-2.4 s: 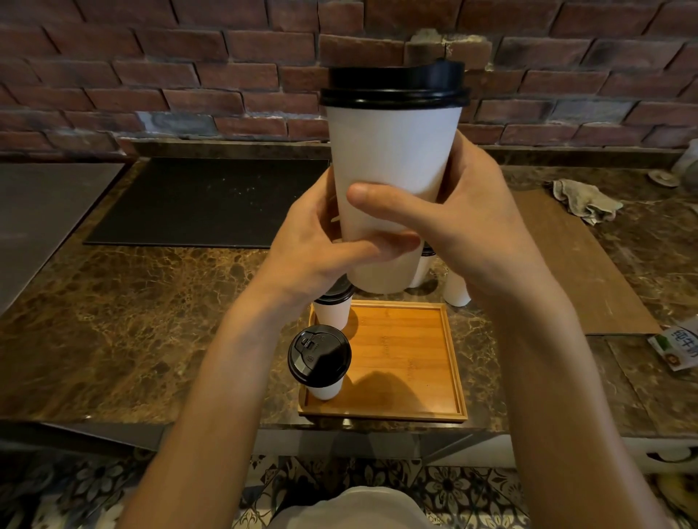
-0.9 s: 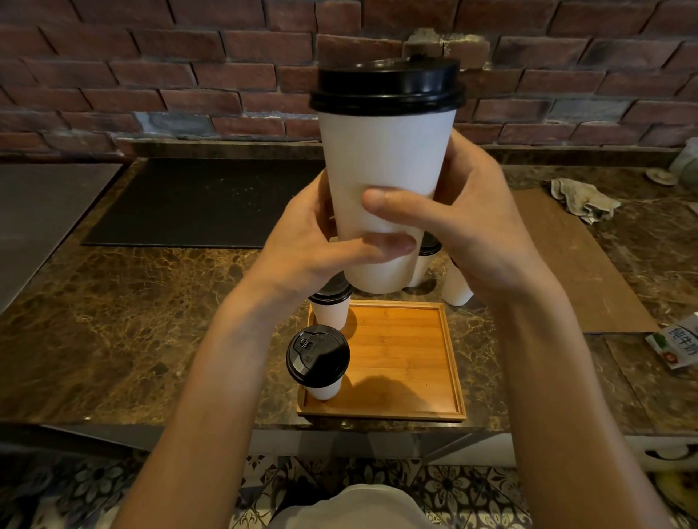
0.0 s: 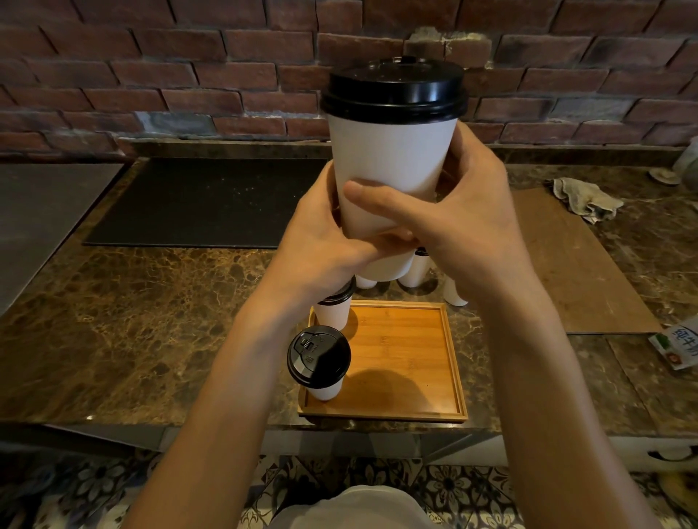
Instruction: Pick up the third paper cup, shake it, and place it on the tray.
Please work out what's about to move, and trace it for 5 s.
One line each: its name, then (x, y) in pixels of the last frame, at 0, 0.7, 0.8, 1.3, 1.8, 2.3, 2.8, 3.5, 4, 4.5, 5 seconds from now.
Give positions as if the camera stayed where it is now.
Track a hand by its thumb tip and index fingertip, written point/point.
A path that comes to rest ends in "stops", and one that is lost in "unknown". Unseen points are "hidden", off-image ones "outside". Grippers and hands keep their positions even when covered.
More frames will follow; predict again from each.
white paper cup with black lid: (390, 161) (383, 184) (381, 181) (379, 168) (383, 171) (380, 188) (380, 178) (385, 169) (383, 177) (373, 176) (367, 184)
left hand: (407, 243)/(381, 161) (399, 258)/(384, 187) (398, 258)/(378, 185) (395, 238)/(365, 176) (393, 245)/(371, 173) (399, 257)/(379, 180) (402, 250)/(370, 163) (397, 242)/(376, 161) (401, 250)/(379, 165) (388, 250)/(366, 166) (388, 251)/(357, 165)
right hand: (351, 184)/(401, 117) (358, 210)/(378, 141) (358, 206)/(379, 136) (332, 183)/(401, 124) (347, 178)/(403, 118) (367, 209)/(376, 147) (338, 198)/(385, 132) (348, 187)/(388, 124) (354, 204)/(380, 130) (350, 207)/(390, 128) (339, 222)/(391, 133)

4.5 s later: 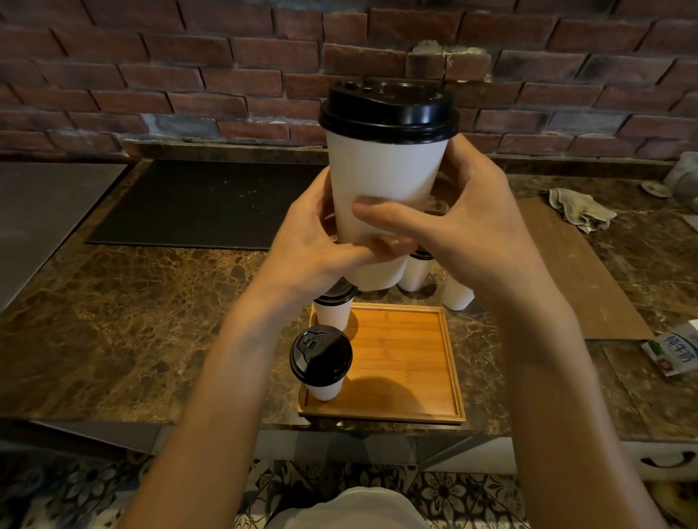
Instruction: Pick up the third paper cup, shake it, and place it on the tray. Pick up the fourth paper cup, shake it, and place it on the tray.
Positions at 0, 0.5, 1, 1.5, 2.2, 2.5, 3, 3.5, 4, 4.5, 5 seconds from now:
white paper cup with black lid: (384, 177) (377, 184) (410, 176) (420, 271) (396, 328) (389, 319) (384, 304) stops
white paper cup with black lid: (370, 253) (370, 253) (370, 253) (370, 253) (370, 253) (370, 253) (370, 253) (370, 253) (370, 253) (365, 255) (365, 208)
left hand: (396, 247)/(376, 167) (395, 248)/(367, 166) (339, 241)/(317, 183) (286, 335)/(271, 307) (295, 363)/(280, 332) (297, 363)/(281, 332) (295, 361)/(281, 331) (297, 363)/(281, 333) (296, 362)/(280, 332) (298, 362)/(281, 330) (301, 356)/(281, 332)
right hand: (362, 205)/(399, 132) (350, 220)/(400, 138) (380, 221)/(436, 144) (390, 301)/(434, 249) (364, 349)/(406, 307) (358, 338)/(400, 297) (354, 320)/(396, 282) (359, 323)/(400, 281) (369, 248)/(367, 207) (366, 269)/(351, 228) (360, 215)/(358, 162)

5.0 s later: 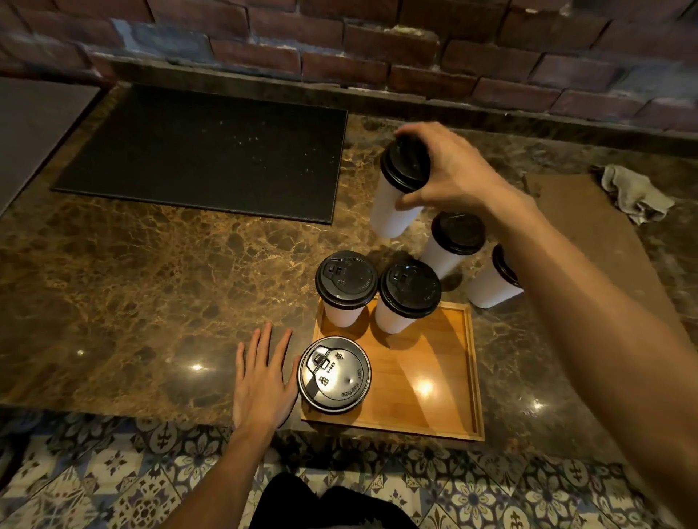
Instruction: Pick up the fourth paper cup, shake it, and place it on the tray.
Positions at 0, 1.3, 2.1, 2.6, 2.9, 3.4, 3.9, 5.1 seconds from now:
white paper cup with black lid: (399, 185) (508, 353) (544, 418) (511, 342) (571, 473) (554, 471) (499, 432) (546, 364)
left hand: (308, 360)/(286, 325) (518, 466)/(451, 256) (517, 493)/(499, 330) (541, 426)/(482, 263) outside/(515, 349) outside/(539, 372) (402, 436)/(454, 448) (495, 433)/(493, 278)
right hand: (397, 201)/(400, 126) (475, 389)/(520, 208) (577, 341)/(464, 241) (469, 179)/(419, 150) unknown

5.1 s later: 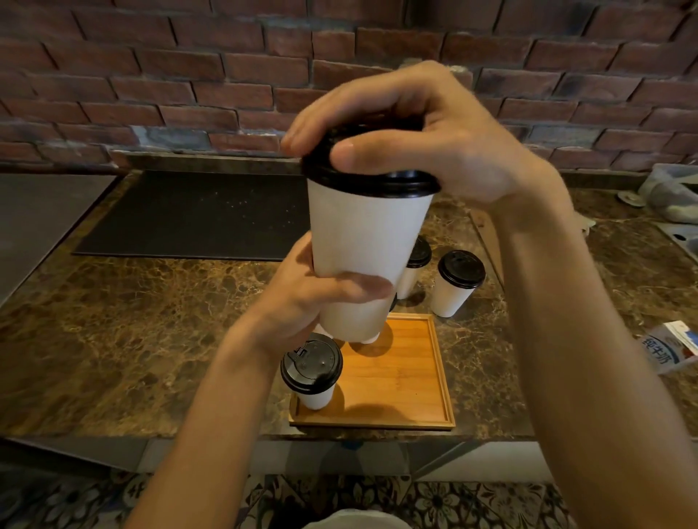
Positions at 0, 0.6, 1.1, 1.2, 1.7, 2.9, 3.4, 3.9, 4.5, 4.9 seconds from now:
white paper cup with black lid: (363, 229) (366, 223) (361, 226) (352, 221) (372, 213) (384, 199) (387, 215) (384, 200) (386, 195) (379, 214)
left hand: (371, 297)/(376, 229) (396, 273)/(369, 214) (382, 286)/(378, 221) (378, 273)/(375, 214) (402, 249)/(356, 188) (399, 269)/(383, 217) (397, 281)/(401, 222) (403, 262)/(374, 198) (404, 260)/(376, 189) (389, 277)/(384, 214)
right hand: (324, 154)/(286, 131) (318, 127)/(299, 137) (381, 166)/(380, 100) (424, 180)/(416, 120) (334, 239)/(386, 181) (353, 212)/(394, 150) (369, 242)/(382, 174) (354, 216)/(389, 162) (362, 210)/(389, 156) (371, 237)/(375, 178)

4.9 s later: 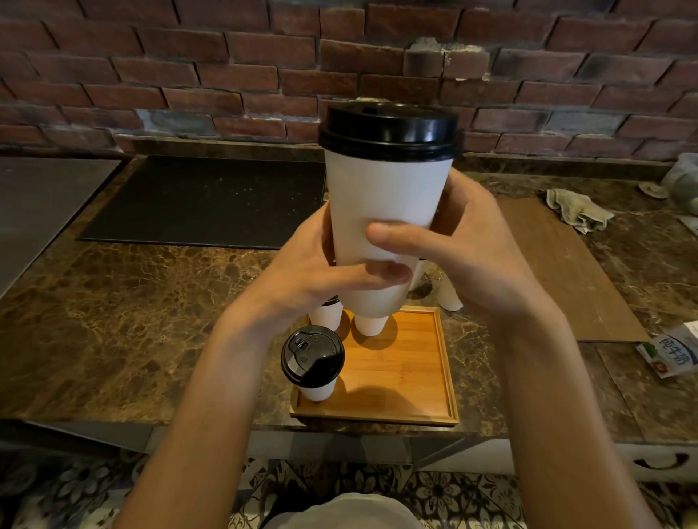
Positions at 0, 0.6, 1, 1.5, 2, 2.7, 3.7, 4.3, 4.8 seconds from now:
white paper cup with black lid: (384, 204) (382, 190) (385, 192) (384, 210) (385, 209) (388, 193) (388, 198) (392, 189) (397, 185)
left hand: (393, 273)/(390, 204) (400, 259)/(372, 190) (407, 260)/(374, 181) (394, 278)/(384, 203) (396, 277)/(379, 202) (400, 257)/(368, 175) (399, 276)/(387, 198) (404, 258)/(378, 187) (409, 261)/(388, 180)
right hand: (374, 229)/(380, 163) (348, 207)/(391, 139) (350, 203)/(401, 136) (369, 231)/(383, 165) (368, 228)/(386, 162) (348, 208)/(409, 135) (372, 226)/(394, 144) (351, 205)/(414, 142) (370, 202)/(403, 138)

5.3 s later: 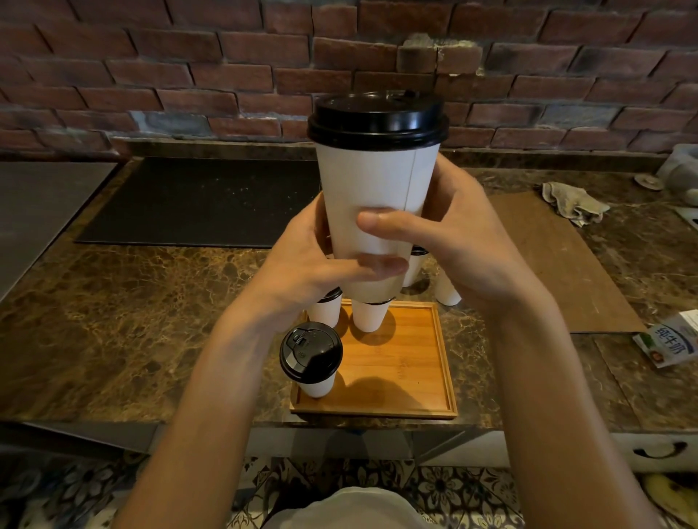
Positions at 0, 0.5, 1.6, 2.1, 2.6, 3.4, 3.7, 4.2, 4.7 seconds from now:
white paper cup with black lid: (375, 191) (371, 173) (386, 182) (382, 172) (387, 173) (390, 196) (388, 196) (390, 177) (395, 176)
left hand: (392, 268)/(377, 192) (391, 253)/(364, 174) (399, 278)/(380, 190) (402, 257)/(374, 178) (400, 249)/(376, 175) (398, 281)/(398, 203) (401, 277)/(389, 200) (414, 257)/(379, 176) (413, 261)/(388, 178)
right hand: (361, 219)/(373, 153) (333, 204)/(392, 130) (355, 229)/(388, 141) (345, 211)/(394, 126) (349, 198)/(415, 124) (374, 230)/(394, 150) (373, 224)/(392, 148) (356, 204)/(408, 129) (361, 200)/(415, 125)

